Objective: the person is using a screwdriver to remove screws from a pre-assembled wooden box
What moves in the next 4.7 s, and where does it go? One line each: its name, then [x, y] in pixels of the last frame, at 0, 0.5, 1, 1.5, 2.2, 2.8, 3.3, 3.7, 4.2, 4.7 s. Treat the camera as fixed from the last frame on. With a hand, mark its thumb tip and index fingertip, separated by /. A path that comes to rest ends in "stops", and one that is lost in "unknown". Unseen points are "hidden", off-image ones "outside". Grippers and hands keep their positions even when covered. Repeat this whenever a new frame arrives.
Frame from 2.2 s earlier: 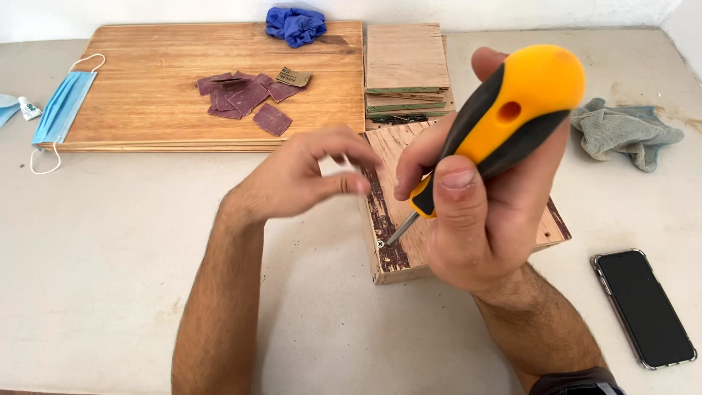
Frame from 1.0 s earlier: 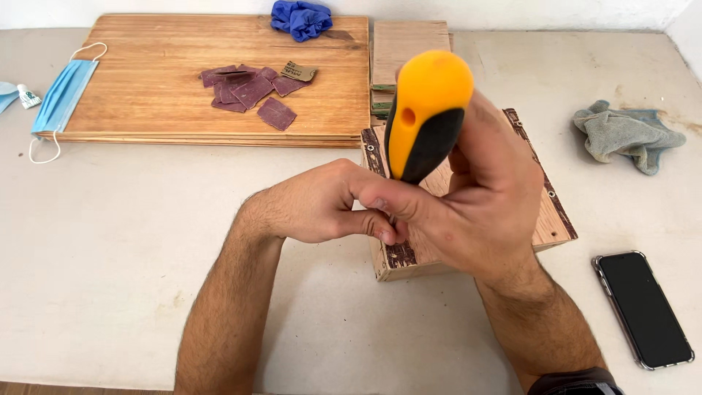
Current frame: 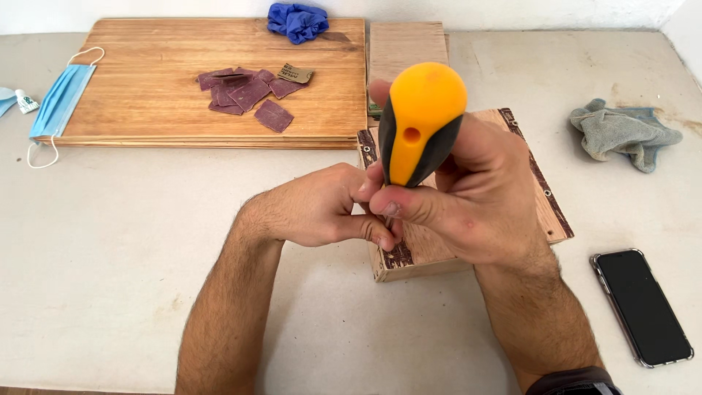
yellow and black screwdriver: [417, 137] [424, 135] [417, 150] [404, 178] [416, 147] [437, 152] [431, 146] [431, 151] [416, 141] [428, 149]
left hand: [394, 245]/[396, 241] [397, 247]/[400, 239] [396, 249]/[402, 237] [392, 255]/[395, 253] [395, 256]/[405, 233] [400, 261]/[406, 239] [396, 258]/[399, 244] [397, 262]/[392, 239] [398, 259]/[399, 229] [392, 253]/[395, 250]
right hand: [372, 197]/[382, 169] [369, 189]/[391, 134] [390, 199]/[454, 101] [432, 196]/[391, 117] [425, 190]/[455, 79] [404, 202]/[507, 89] [469, 149]/[438, 64] [413, 200]/[451, 85] [386, 222]/[432, 94] [452, 171]/[425, 65]

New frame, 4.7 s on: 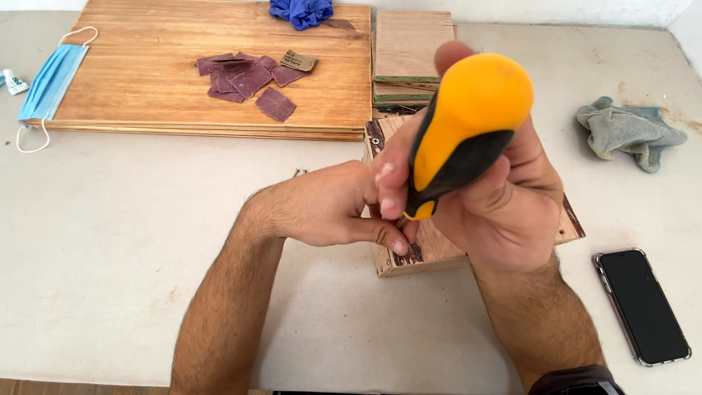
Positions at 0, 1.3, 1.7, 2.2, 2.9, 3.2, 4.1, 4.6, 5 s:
yellow and black screwdriver: [456, 143] [463, 135] [473, 122] [480, 131] [451, 117] [456, 129] [485, 136] [469, 127] [449, 150]
left hand: [407, 250]/[408, 247] [414, 259]/[416, 247] [413, 257]/[408, 245] [408, 251]/[414, 253] [414, 219]/[430, 219] [416, 232]/[418, 228] [428, 249]/[409, 221] [416, 226]/[418, 231] [414, 255]/[414, 236]
right hand: [487, 167]/[455, 52] [470, 179]/[508, 34] [449, 200]/[484, 51] [492, 186]/[459, 49] [481, 156]/[444, 62] [422, 188]/[489, 82] [435, 209]/[489, 104] [414, 222]/[502, 78] [497, 190]/[483, 53]

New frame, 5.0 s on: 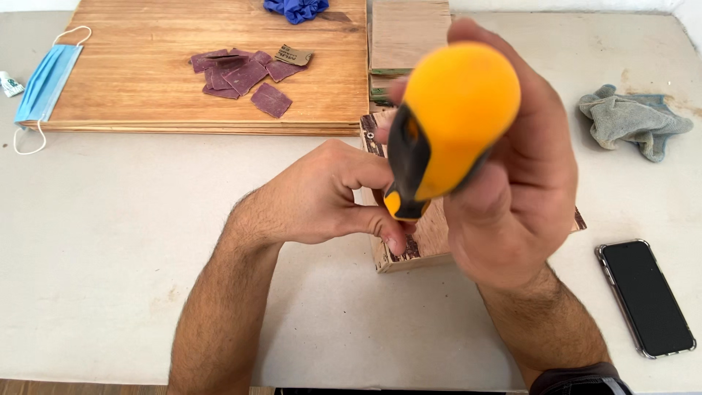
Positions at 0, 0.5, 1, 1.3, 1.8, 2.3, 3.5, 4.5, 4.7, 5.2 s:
yellow and black screwdriver: [439, 140] [438, 108] [474, 125] [458, 117] [449, 110] [444, 111] [608, 166] [612, 75] [605, 74] [693, 59]
small metal screw: hidden hidden hidden hidden hidden hidden [297, 164] [302, 178] [302, 178] hidden
left hand: [409, 249]/[408, 231] [414, 239]/[414, 224] [422, 255]/[410, 230] [406, 232]/[414, 228] [404, 230]/[411, 233] [403, 240]/[407, 235] [297, 154]/[305, 158] [343, 142]/[354, 120] [358, 125]/[363, 108] [446, 180]/[450, 168]
right hand: [486, 181]/[473, 38] [464, 153]/[482, 37] [412, 195]/[484, 58] [401, 197]/[440, 86] [388, 184]/[406, 130] [389, 188]/[392, 116] outside/[620, 67] [578, 98]/[590, 112] [569, 91]/[581, 104] [692, 17]/[676, 48]

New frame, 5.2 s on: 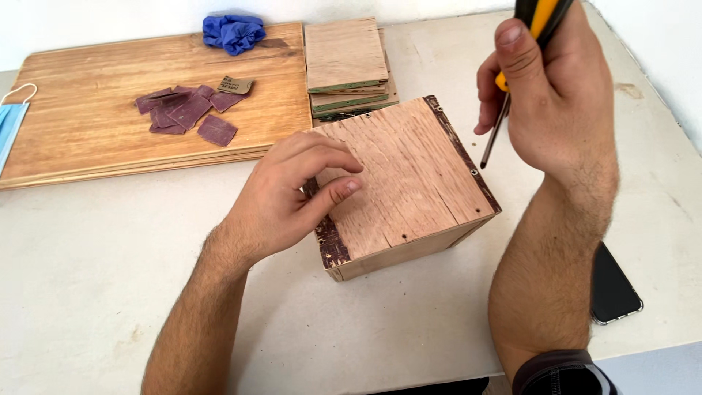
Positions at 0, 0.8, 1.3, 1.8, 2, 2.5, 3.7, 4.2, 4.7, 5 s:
yellow and black screwdriver: [524, 49] [504, 49] [495, 47] [504, 48] [507, 49] [506, 49] [497, 50] [500, 50] [503, 52] [523, 47]
left hand: [355, 182]/[358, 170] [366, 195]/[369, 189] [365, 197]/[368, 193] [365, 199]/[366, 194] [365, 201]/[366, 195] [365, 201]/[366, 196] [364, 202]/[367, 197] [365, 202]/[366, 197] [366, 202]/[367, 197] [372, 203]/[372, 199]
right hand: [507, 17]/[515, 41] [490, 16]/[496, 48] [455, 43]/[480, 39] [467, 31]/[491, 34] [470, 30]/[491, 26] [469, 28]/[493, 28] [457, 40]/[485, 37] [463, 32]/[487, 31] [463, 35]/[500, 47] [498, 24]/outside

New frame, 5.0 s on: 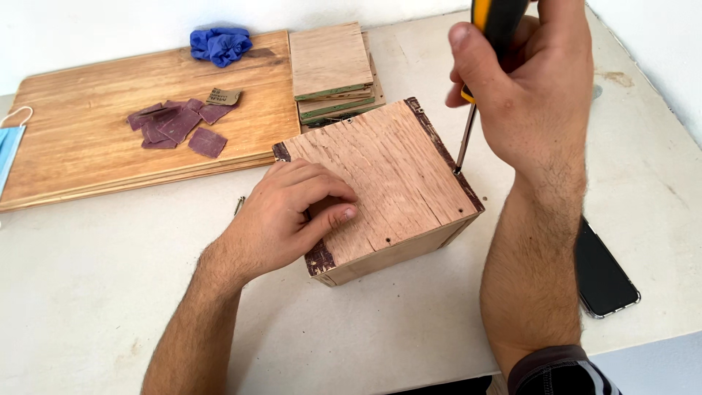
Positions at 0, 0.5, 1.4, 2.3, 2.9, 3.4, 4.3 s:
yellow and black screwdriver: [486, 49] [506, 20] [543, 29] [519, 42] [547, 10] [529, 22] [517, 23]
small metal screw: [456, 171] [479, 166] hidden hidden hidden hidden hidden
left hand: [352, 210]/[354, 205] [459, 167]/[453, 142] [480, 164]/[462, 166] [485, 166]/[458, 167] [484, 166]/[456, 168] [481, 160]/[464, 164] [479, 167]/[460, 166]
right hand: [460, 28]/outside [471, 17]/[510, 13] outside outside outside outside [485, 1]/outside

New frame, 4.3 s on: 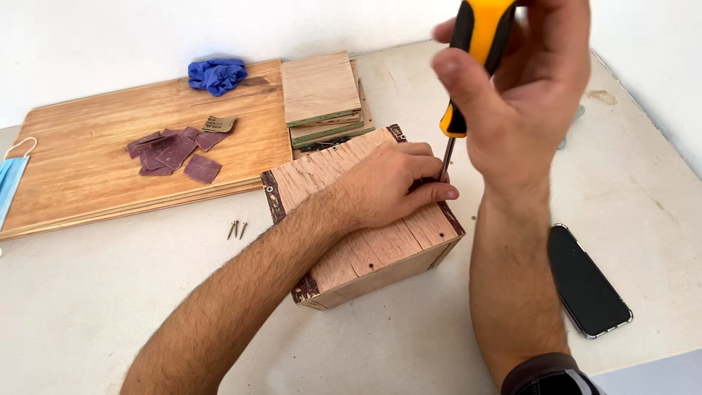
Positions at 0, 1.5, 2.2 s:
yellow and black screwdriver: [472, 66] [473, 75] [442, 72]
left hand: [455, 193]/[439, 191] [448, 173]/[465, 173] [460, 179]/[439, 176]
right hand: [442, 46]/outside [529, 38]/outside [470, 43]/outside

